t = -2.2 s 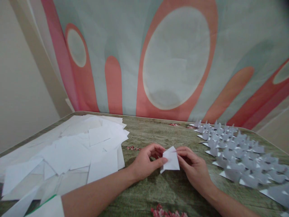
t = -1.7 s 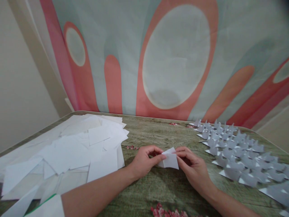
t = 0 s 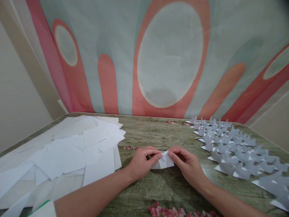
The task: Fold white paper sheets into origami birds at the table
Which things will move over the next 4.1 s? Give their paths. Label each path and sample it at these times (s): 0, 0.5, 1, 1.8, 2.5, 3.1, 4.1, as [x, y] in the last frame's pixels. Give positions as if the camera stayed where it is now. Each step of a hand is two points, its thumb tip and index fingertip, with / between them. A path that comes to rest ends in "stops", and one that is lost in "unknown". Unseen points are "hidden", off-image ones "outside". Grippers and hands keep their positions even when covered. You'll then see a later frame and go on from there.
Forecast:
small folded white paper: [164, 160] [163, 165] [163, 166] [162, 162] [162, 165] stops
right hand: [171, 154]/[169, 157] [168, 157]/[168, 159] [168, 159]/[168, 156] [169, 156]/[165, 156] [169, 158]/[167, 163] [168, 161]/[166, 167] [166, 160]/[165, 165]

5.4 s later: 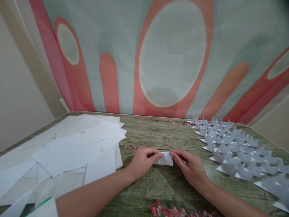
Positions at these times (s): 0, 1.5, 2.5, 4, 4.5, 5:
right hand: [172, 155]/[168, 155] [170, 160]/[170, 162] [168, 162]/[167, 167] [169, 161]/[171, 168] [169, 162]/[172, 169] [170, 158]/[170, 164]

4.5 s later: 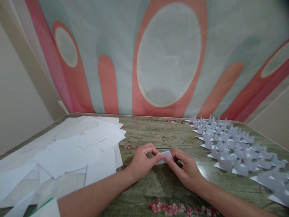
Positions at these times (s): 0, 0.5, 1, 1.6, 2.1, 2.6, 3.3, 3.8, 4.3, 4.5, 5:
small folded white paper: [164, 157] [162, 156] [162, 154] [166, 147] [166, 149] [164, 154] [165, 154] [165, 156] [165, 154] [164, 156] [164, 160]
left hand: [164, 156]/[161, 159] [162, 153]/[160, 159] [158, 147]/[162, 152] [158, 149]/[160, 143] [158, 156]/[164, 145] [158, 158]/[167, 148] [165, 162]/[169, 149] [164, 159]/[167, 156] [162, 157]/[164, 157] [162, 157]/[164, 158] [164, 159]/[164, 156]
right hand: [168, 160]/[171, 167] [169, 156]/[169, 162] [170, 153]/[172, 162] [170, 151]/[169, 153] [171, 151]/[169, 150] [170, 152]/[169, 152] [171, 151]/[171, 154] [170, 156]/[169, 158] [169, 158]/[165, 158] [169, 158]/[164, 157] [169, 158]/[163, 155]

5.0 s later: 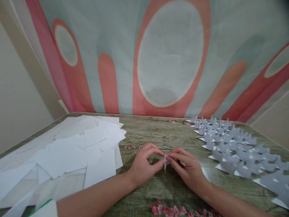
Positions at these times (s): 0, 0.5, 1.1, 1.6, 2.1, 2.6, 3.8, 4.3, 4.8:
small folded white paper: [165, 161] [166, 163] [167, 162] [166, 164] [168, 167] [166, 160] [164, 153] [165, 155] [162, 154]
left hand: [165, 161]/[165, 157] [163, 159]/[165, 160] [165, 162]/[169, 163] [165, 160]/[163, 158] [166, 163]/[164, 160] [166, 159]/[165, 165] [165, 155]/[162, 161] [166, 157]/[164, 162] [161, 149]/[161, 158]
right hand: [170, 159]/[163, 156] [169, 161]/[163, 159] [168, 157]/[164, 158] [167, 158]/[164, 162] [168, 158]/[167, 164] [168, 156]/[166, 162] [168, 156]/[166, 156] [165, 161]/[166, 168] [166, 159]/[167, 168]

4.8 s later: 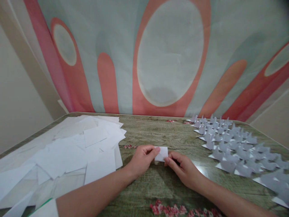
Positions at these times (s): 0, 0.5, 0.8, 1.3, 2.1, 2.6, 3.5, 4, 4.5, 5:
left hand: [161, 149]/[161, 158] [163, 152]/[163, 156] [165, 155]/[163, 153] [163, 152]/[162, 153] [166, 164]/[168, 155] [161, 160]/[164, 162] [159, 166]/[163, 163] [160, 172]/[164, 163] stops
right hand: [166, 159]/[167, 168] [166, 158]/[167, 165] [168, 156]/[169, 162] [168, 155]/[168, 160] [172, 157]/[169, 157] [170, 158]/[166, 157] [168, 163]/[166, 161] [168, 163]/[165, 162] [166, 161]/[159, 153] [170, 157]/[164, 151]

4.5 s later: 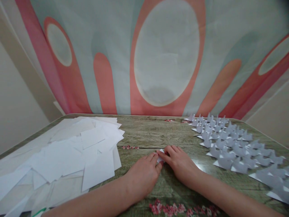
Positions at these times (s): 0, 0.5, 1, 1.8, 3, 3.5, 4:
left hand: [158, 172]/[163, 163] [157, 173]/[163, 164] [157, 174]/[163, 164] [157, 171]/[163, 163] [158, 164]/[159, 162] [158, 161]/[159, 161] [158, 158]/[161, 156]
right hand: [165, 160]/[158, 153] [168, 157]/[162, 151] [174, 165]/[165, 158] [170, 153]/[164, 151] [175, 157]/[171, 164] [167, 162]/[164, 161] [167, 157]/[167, 160]

